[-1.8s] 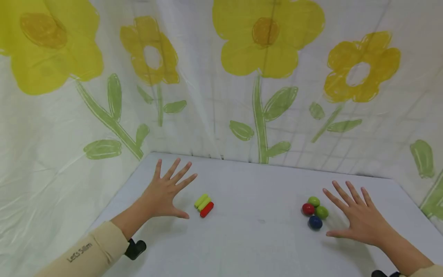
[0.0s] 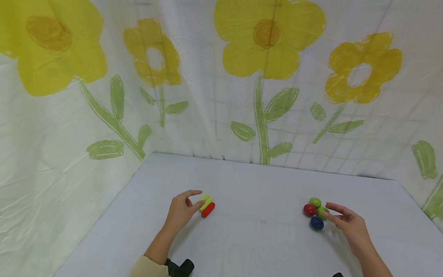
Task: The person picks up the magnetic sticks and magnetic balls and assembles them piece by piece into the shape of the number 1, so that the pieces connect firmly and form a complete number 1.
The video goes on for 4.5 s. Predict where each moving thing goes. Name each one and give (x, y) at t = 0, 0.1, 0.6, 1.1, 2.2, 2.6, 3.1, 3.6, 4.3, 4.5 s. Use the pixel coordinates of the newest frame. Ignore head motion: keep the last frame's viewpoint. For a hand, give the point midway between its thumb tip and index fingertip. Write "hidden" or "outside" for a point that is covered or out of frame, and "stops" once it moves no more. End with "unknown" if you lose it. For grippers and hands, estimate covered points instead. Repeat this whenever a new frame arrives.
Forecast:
red magnetic stick: (208, 210) (208, 210) (208, 210) (209, 208) (208, 210) (209, 213) (214, 211) (217, 212) (227, 213) (235, 217)
left hand: (201, 198) (201, 200) (206, 207) (206, 210) (207, 213) (208, 214) (213, 212) (217, 212) (226, 214) (233, 216)
right hand: (321, 208) (320, 209) (316, 217) (316, 219) (316, 221) stops

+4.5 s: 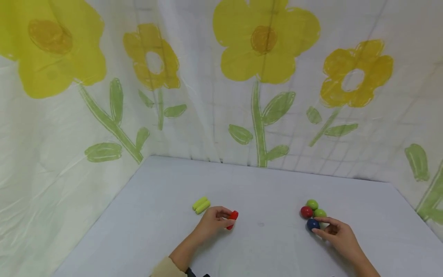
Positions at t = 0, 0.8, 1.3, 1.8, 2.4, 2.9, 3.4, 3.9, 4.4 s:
red magnetic stick: (233, 219) (252, 222) stops
blue magnetic ball: (313, 225) (313, 225) (313, 225) (313, 225) (313, 226) (311, 221) (296, 208) (278, 203) (264, 198)
left hand: (231, 218) (250, 221) stops
right hand: (311, 224) (311, 225) (311, 225) (311, 225) (311, 225) (310, 221) (295, 208) (277, 203) (263, 198)

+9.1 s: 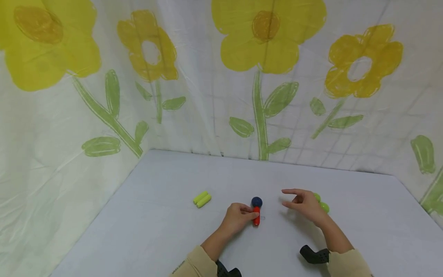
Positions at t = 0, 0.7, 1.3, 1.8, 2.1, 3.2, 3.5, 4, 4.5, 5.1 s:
red magnetic ball: (309, 205) (309, 205) (308, 205) (307, 206) (305, 205) (286, 221) (279, 225) (268, 230) (260, 233) (260, 231)
right hand: (280, 198) (301, 203) (306, 206) (305, 207) (302, 205) (281, 220) (274, 224) (263, 229) (255, 233) (256, 232)

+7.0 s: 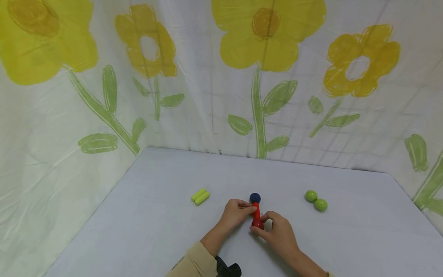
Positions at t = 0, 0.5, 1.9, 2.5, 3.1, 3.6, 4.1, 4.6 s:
red magnetic stick: (256, 212) (256, 207) (255, 196) (254, 192) stops
blue magnetic ball: (255, 198) (255, 194) (254, 184) stops
red magnetic ball: (258, 225) (257, 220) (255, 206) (255, 202) stops
left hand: (251, 209) (243, 200) (199, 198) (199, 199) (200, 199) (200, 199) (200, 201) (201, 202)
right hand: (253, 226) (253, 220) (250, 207) (250, 203) stops

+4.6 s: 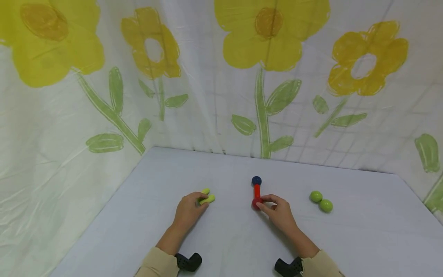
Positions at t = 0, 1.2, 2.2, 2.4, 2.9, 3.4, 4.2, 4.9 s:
yellow-green magnetic stick: (207, 200) (209, 202) (221, 202) (225, 206) (230, 216) (244, 218) (252, 218) (253, 217)
left hand: (205, 202) (206, 202) (221, 203) (224, 206) (229, 213) (242, 216) (250, 217) (251, 215)

